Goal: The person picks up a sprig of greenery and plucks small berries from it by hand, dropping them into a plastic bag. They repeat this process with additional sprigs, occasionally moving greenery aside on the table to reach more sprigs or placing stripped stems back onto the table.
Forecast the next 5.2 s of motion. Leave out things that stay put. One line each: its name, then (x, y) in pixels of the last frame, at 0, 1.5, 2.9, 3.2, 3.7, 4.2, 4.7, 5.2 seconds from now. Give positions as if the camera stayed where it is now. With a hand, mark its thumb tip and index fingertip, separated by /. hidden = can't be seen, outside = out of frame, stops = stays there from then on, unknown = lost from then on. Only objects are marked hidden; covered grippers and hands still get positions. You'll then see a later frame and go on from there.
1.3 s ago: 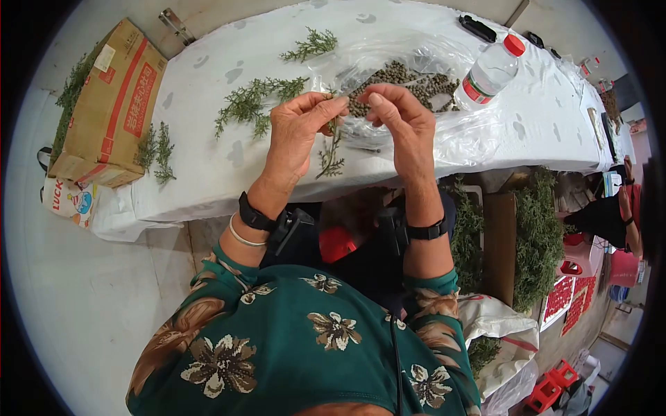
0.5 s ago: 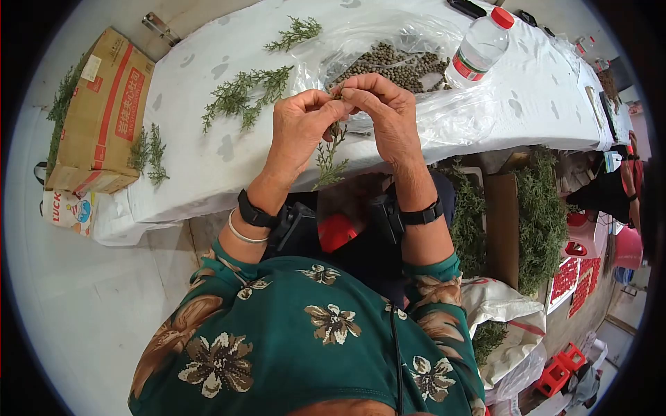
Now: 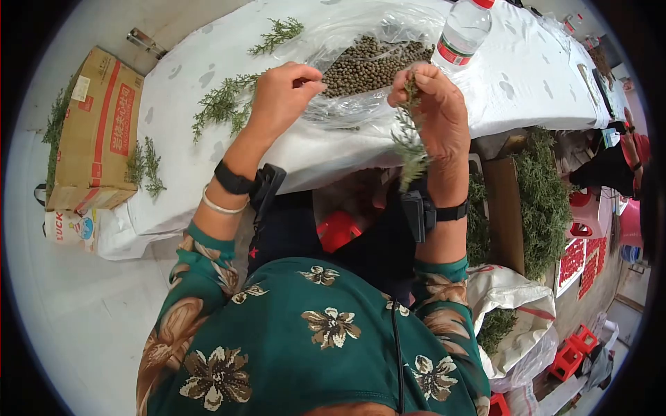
green cypress sprig: (410, 137) (413, 151) (371, 154) (367, 153) (362, 152) stops
left hand: (318, 82)/(316, 75) (335, 72)/(336, 67) (331, 91)/(339, 84) (334, 93)/(342, 88) (336, 96)/(342, 91) stops
right hand: (424, 78)/(415, 76) (411, 89)/(404, 86) (368, 94)/(364, 95) (367, 97)/(361, 97) stops

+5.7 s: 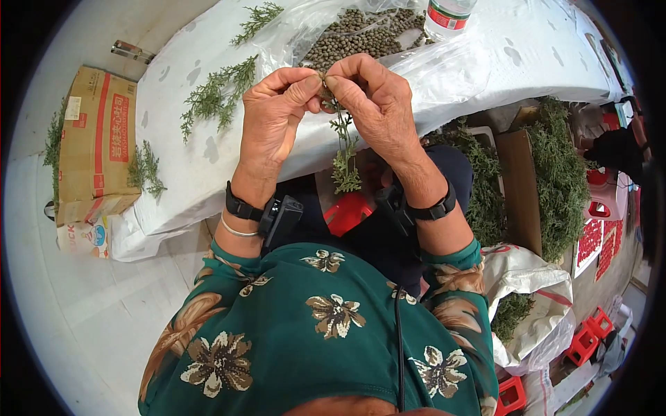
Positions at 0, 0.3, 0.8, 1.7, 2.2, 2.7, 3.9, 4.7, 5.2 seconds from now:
green cypress sprig: (343, 142) (349, 143) (344, 140) (348, 142) (239, 153) (143, 176) (150, 169) stops
green cypress sprig: (201, 104) (201, 104) (201, 104) (201, 104) (201, 104) (201, 104) (270, 76) (306, 91) (333, 123)
left hand: (309, 78)/(313, 71) (315, 82)/(318, 72) (302, 73)/(308, 63) (307, 80)/(311, 69) (208, 144)/(208, 123) (132, 166)/(116, 166) (203, 80)/(191, 60) (264, 62)/(271, 69) (310, 77)/(316, 86)
right hand: (334, 81)/(333, 81) (335, 81)/(337, 82) (330, 78)/(325, 69) (330, 81)/(325, 83) (227, 104)/(223, 93) (239, 87)/(234, 80) (221, 82)/(217, 67) (294, 62)/(290, 65) (306, 50)/(290, 46)

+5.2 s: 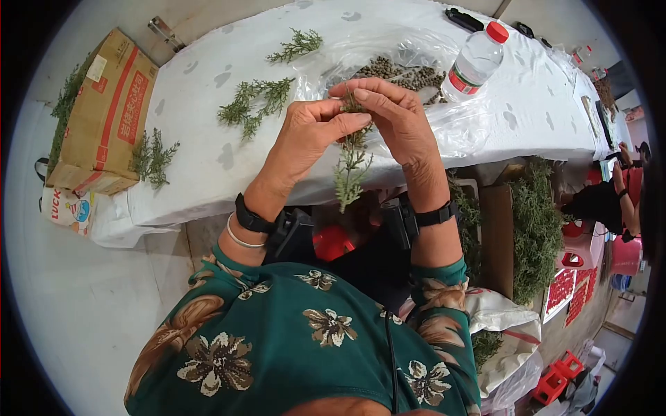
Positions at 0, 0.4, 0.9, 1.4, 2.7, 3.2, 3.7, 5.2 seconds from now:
green cypress sprig: (351, 158) (340, 158) (358, 130) (355, 124) (405, 130) (403, 132) (388, 132) (376, 116)
left hand: (359, 117)/(359, 125) (350, 114)/(362, 121) (336, 98)/(334, 85) (347, 91)/(346, 83) (336, 101)/(338, 95) (339, 101)/(339, 98) (354, 91)/(360, 86) (351, 93)/(360, 84)
right hand: (362, 93)/(348, 85) (360, 101)/(346, 96) (364, 93)/(361, 90) (362, 99)/(370, 95) (409, 88)/(405, 85) (406, 89)/(404, 88) (393, 93)/(391, 91) (382, 103)/(387, 102)

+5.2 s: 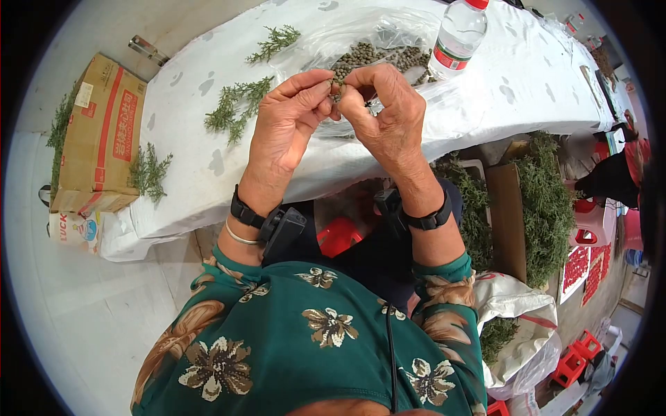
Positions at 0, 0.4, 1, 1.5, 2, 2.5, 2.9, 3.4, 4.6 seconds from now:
green cypress sprig: (359, 104) (364, 105) (364, 107) (365, 107) (366, 107) (365, 108) (367, 108) (366, 108) (354, 132)

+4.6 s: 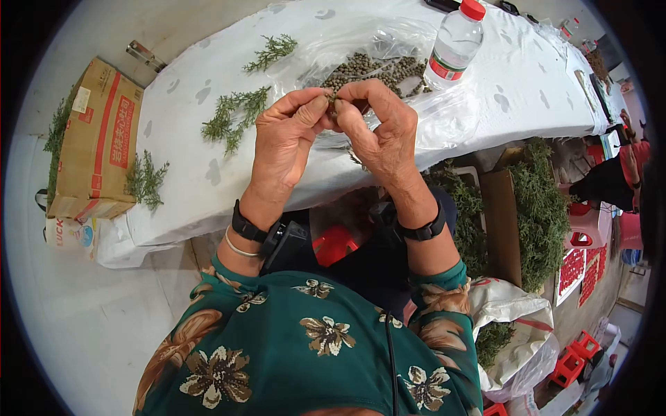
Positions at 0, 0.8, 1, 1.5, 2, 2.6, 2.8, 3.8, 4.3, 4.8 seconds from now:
green cypress sprig: (351, 146) (335, 109) (333, 109) (332, 109) (333, 107) (344, 143) (343, 144) (342, 149) (342, 148) (309, 130)
left hand: (315, 100)/(324, 90) (312, 100)/(321, 91) (313, 100)/(320, 92) (315, 101)/(320, 93) (316, 100)/(319, 91) (308, 98)/(312, 89) (308, 98)/(312, 89) (312, 102)/(317, 94) (307, 103)/(312, 94) (303, 143)/(305, 123)
right hand: (344, 106)/(347, 101) (342, 106)/(346, 102) (341, 106)/(346, 103) (342, 104)/(346, 103) (340, 102)/(345, 101) (331, 102)/(331, 97) (332, 100)/(331, 96) (338, 102)/(340, 100) (332, 102)/(332, 101) (313, 86)/(308, 80)

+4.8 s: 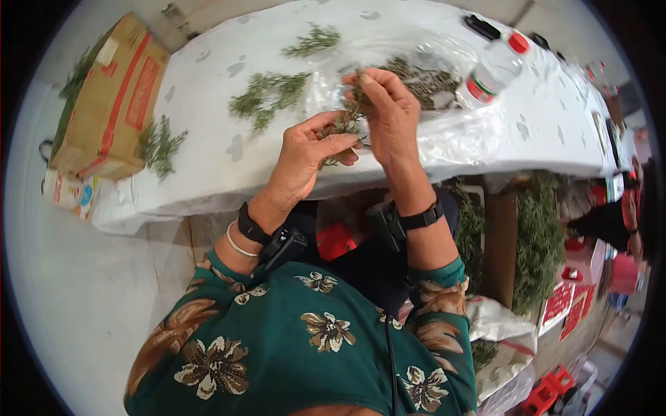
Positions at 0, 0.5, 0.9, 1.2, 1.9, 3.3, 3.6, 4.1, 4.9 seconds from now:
green cypress sprig: (344, 123) (147, 142) (155, 144) stops
green cypress sprig: (283, 84) (283, 84) (283, 84) (283, 84) (261, 47) (368, 92) (365, 98) (372, 134) (379, 146)
left hand: (348, 133)/(349, 115) (140, 148)/(127, 140) (182, 136)/(174, 126) (255, 97)/(251, 85) (267, 57)/(259, 45) (359, 87)/(361, 78) (358, 86)/(360, 78) (368, 100)/(375, 96) (378, 110)/(385, 107)
right hand: (368, 81)/(362, 74) (348, 81)/(347, 69) (352, 75)/(346, 70) (365, 75)/(357, 74) (343, 80)/(344, 81) (370, 111)/(383, 96) (365, 113)/(379, 98) (394, 93)/(388, 85) (394, 99)/(387, 94)

